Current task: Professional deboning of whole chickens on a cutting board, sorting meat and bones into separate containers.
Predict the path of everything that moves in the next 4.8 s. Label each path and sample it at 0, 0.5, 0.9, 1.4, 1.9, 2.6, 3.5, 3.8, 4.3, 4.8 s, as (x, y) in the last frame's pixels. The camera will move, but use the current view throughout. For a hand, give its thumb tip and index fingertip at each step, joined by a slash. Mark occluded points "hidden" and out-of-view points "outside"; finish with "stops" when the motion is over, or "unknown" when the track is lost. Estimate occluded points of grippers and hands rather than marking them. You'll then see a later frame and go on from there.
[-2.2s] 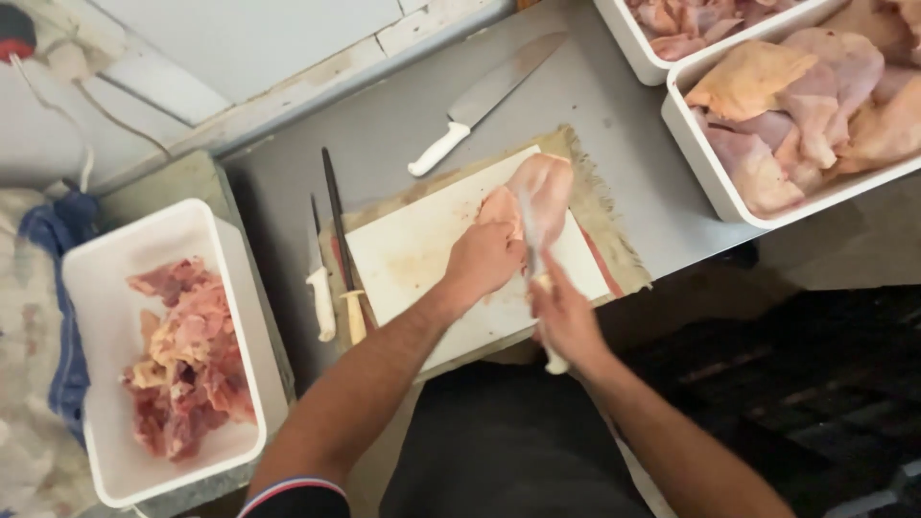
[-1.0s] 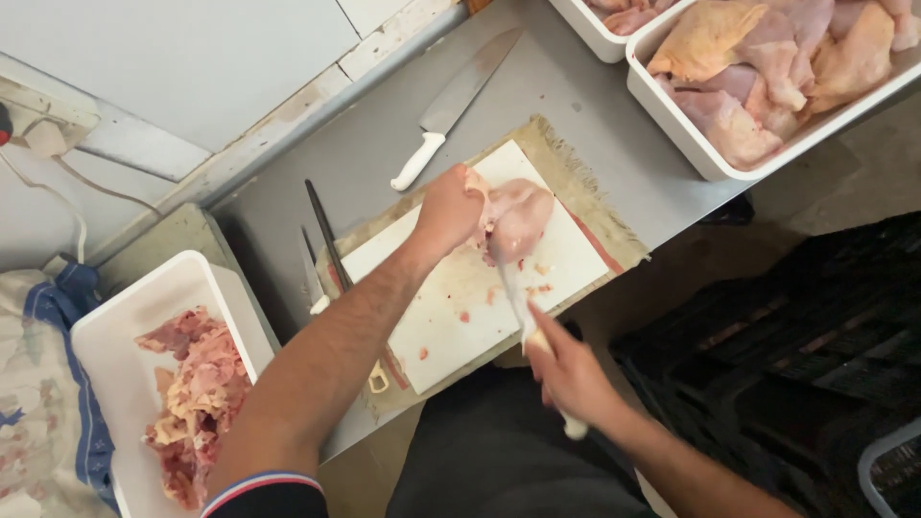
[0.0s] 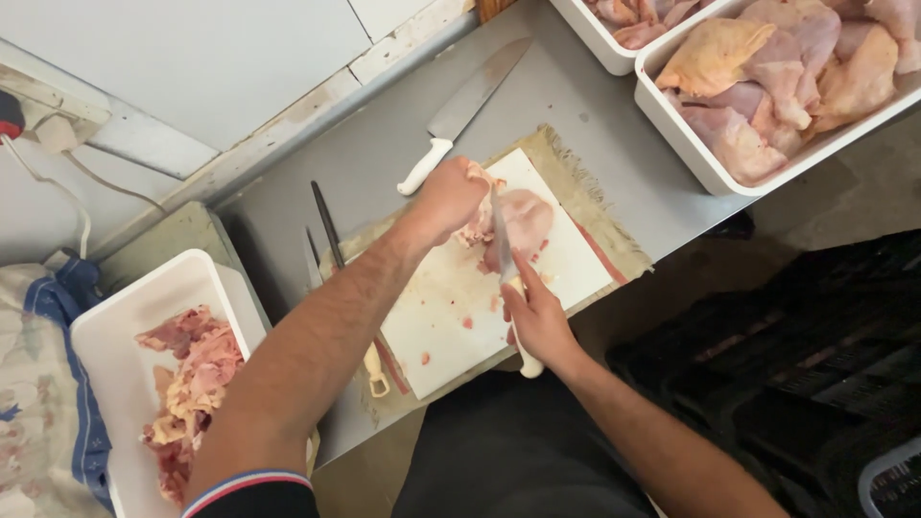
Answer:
boning knife with cream handle: (509, 276) (511, 299) (547, 309) (559, 321) (526, 325) (478, 348) (500, 359) (518, 329) (536, 309) (559, 238)
raw chicken breast: (520, 226) (505, 224) (478, 236) (475, 256) (470, 251) (468, 282) (456, 291) (456, 291) (477, 292) (447, 288)
piece of chicken skin: (479, 201) (463, 194) (431, 256) (421, 278) (425, 255) (434, 312) (260, 324) hidden hidden hidden
left hand: (485, 188)/(481, 188) (460, 187)/(445, 196) (448, 213)/(433, 202) (433, 260)/(425, 262) (442, 230)/(436, 231) (435, 312)/(426, 324) (252, 320)/(268, 323) (90, 355)/(72, 353) (470, 236)/(472, 253) (474, 314)/(460, 287)
right hand: (508, 287)/(513, 254) (511, 309)/(508, 270) (551, 327)/(549, 279) (563, 338)/(562, 294) (535, 346)/(526, 302) (482, 361)/(470, 323) (508, 382)/(494, 334) (525, 359)/(517, 294) (506, 326)/(513, 314) (525, 267)/(538, 227)

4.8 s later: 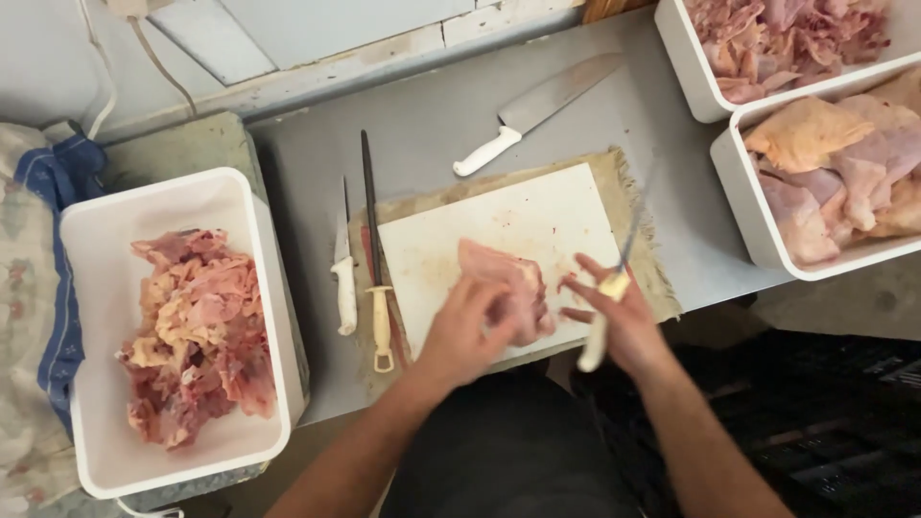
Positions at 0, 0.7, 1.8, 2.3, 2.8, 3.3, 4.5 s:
boning knife with cream handle: (620, 269) (581, 290) (603, 292) (616, 313) (618, 302) (537, 267) (631, 350)
raw chicken breast: (508, 291) (522, 288) (516, 283) (509, 282) (503, 282) (494, 282) (496, 272)
left hand: (523, 322)/(514, 290) (504, 305)/(527, 279) (510, 293)/(520, 281) (508, 293)/(519, 280) (501, 294)/(517, 279) (500, 291)/(514, 276) (496, 302)/(502, 281)
right hand: (581, 288)/(597, 250) (579, 308)/(591, 289) (606, 309)/(622, 296) (615, 327)/(637, 317) (619, 317)/(643, 305) (542, 279)/(563, 267) (632, 375)/(641, 353)

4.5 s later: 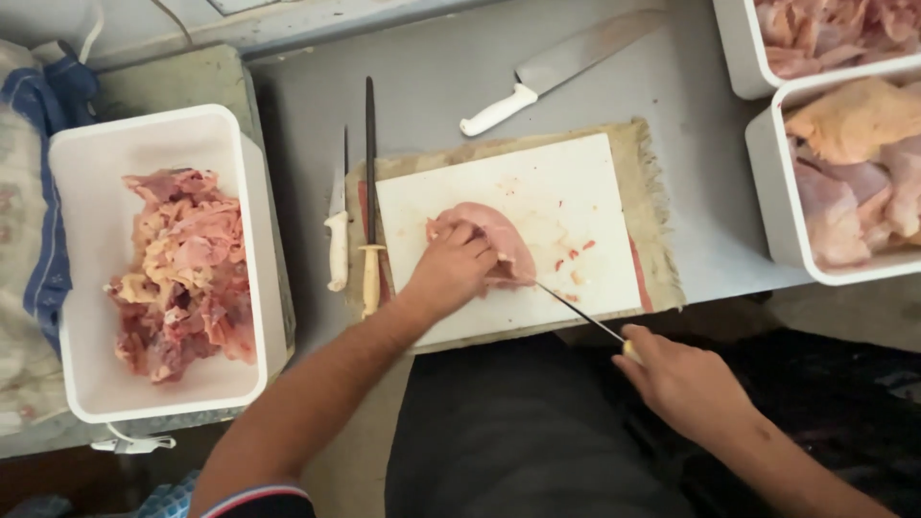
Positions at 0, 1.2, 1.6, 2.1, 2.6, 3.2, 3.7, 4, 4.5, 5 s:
boning knife with cream handle: (620, 340) (574, 337) (577, 338) (606, 344) (500, 271) (563, 197) (587, 258) (518, 211) (612, 254) (588, 265)
raw chicken breast: (489, 245) (506, 262) (508, 261) (505, 256) (488, 246) (494, 240) (512, 248) (506, 252) (515, 242) (520, 244)
left hand: (488, 275)/(497, 254) (499, 291)/(510, 244) (501, 292)/(511, 242) (501, 280)/(506, 227) (472, 181)/(477, 197) (478, 236)/(467, 198) (507, 244)/(524, 230) (503, 245)/(523, 232) (498, 237)/(514, 237) (514, 242)/(526, 233)
right hand: (617, 365)/(630, 344) (602, 379)/(568, 330) (597, 371)/(569, 328) (596, 371)/(613, 335) (477, 295)/(497, 257) (544, 223)/(564, 198) (584, 279)/(581, 233) (524, 228)/(506, 192) (635, 291)/(607, 243) (606, 297)/(576, 253)

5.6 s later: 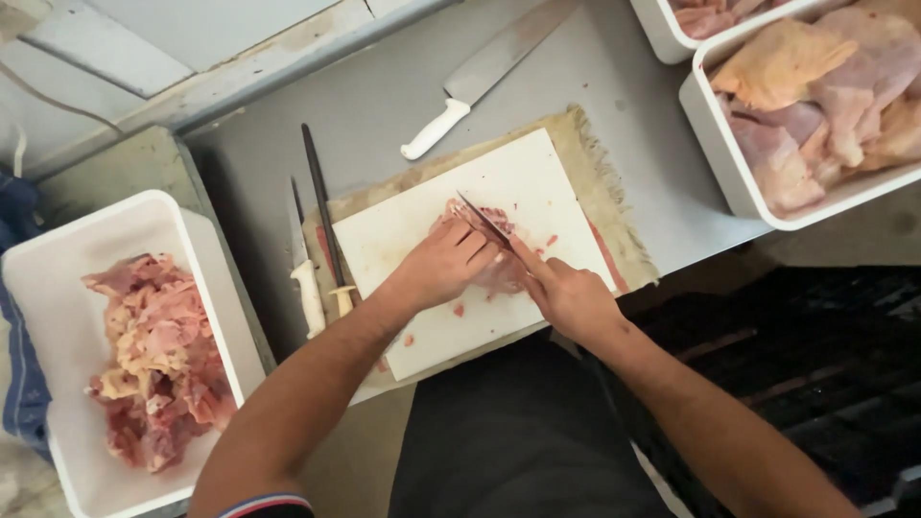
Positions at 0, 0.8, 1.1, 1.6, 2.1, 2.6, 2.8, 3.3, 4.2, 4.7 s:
boning knife with cream handle: (521, 258) (532, 269) (566, 299) (548, 294) (578, 331) (634, 342) (613, 352) (574, 331) (483, 266) (558, 308)
raw chicken breast: (489, 252) (488, 247) (486, 249) (486, 254) (492, 258) (479, 266) (438, 252) (462, 255) (464, 253) (463, 262)
left hand: (487, 256)/(494, 244) (482, 255)/(489, 249) (483, 260)/(487, 256) (486, 261)/(489, 254) (485, 267)/(491, 261) (448, 258)/(464, 250) (393, 219)/(397, 215) (451, 267)/(454, 263) (463, 264)/(451, 250) (458, 261)/(450, 255)
right hand: (527, 282)/(512, 243) (551, 299)/(525, 260) (588, 328)/(557, 291) (573, 324)/(540, 283) (604, 363)/(571, 322) (627, 367)/(640, 309) (607, 379)/(615, 333) (571, 359)/(574, 323) (471, 284)/(480, 309) (555, 306)/(554, 323)

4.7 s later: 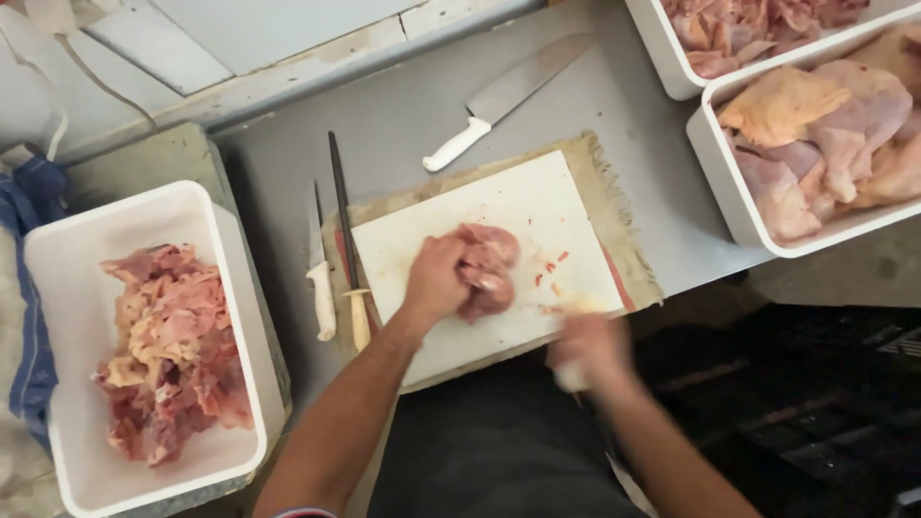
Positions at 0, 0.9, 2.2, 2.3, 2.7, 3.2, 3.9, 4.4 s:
boning knife with cream handle: (573, 319) (512, 304) (507, 264) (497, 270) (512, 263) (508, 257) (498, 270) (483, 292)
raw chicken breast: (484, 269) (475, 262) (481, 237) (484, 236) (490, 233) (490, 250) stops
chicken breast bone: hidden hidden (433, 235) (437, 234) (450, 236) (447, 254) (434, 271) (287, 281)
left hand: (478, 268)/(471, 262) (480, 277)/(461, 248) (463, 252)/(456, 250) (469, 251)/(459, 252) (484, 248)/(460, 258) (488, 282)/(487, 264) (445, 276)/(428, 270) (332, 271)/(294, 272)
right hand: (570, 318)/(569, 334) (505, 326)/(519, 316) (489, 281)/(515, 275) (489, 281)/(511, 275) (506, 271)/(522, 274) (493, 265)/(517, 258) (487, 273)/(500, 282) (472, 289)/(490, 299)

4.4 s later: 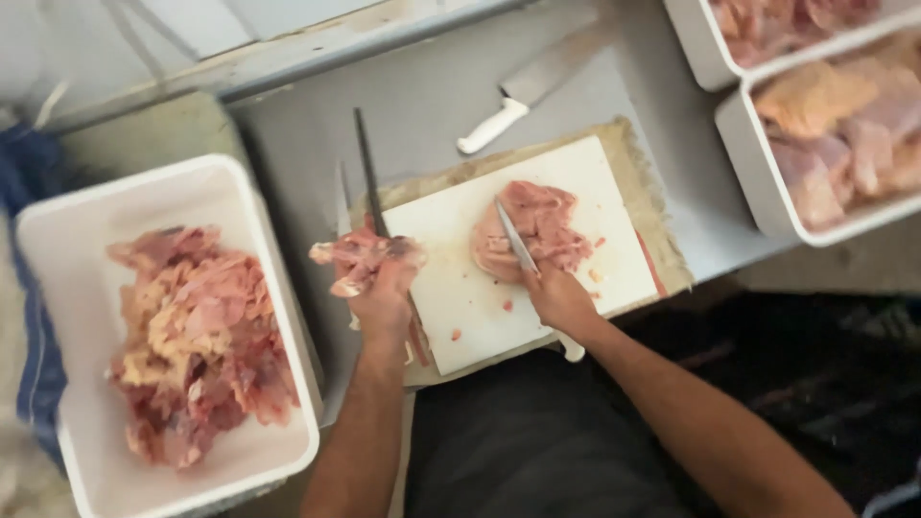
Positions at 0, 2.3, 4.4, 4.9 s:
boning knife with cream handle: (532, 273) outside hidden hidden
empty black plastic crate: (792, 403) (792, 403) outside outside
left hand: (411, 250)/(372, 251) outside outside outside
right hand: (524, 270)/(537, 280) outside unknown

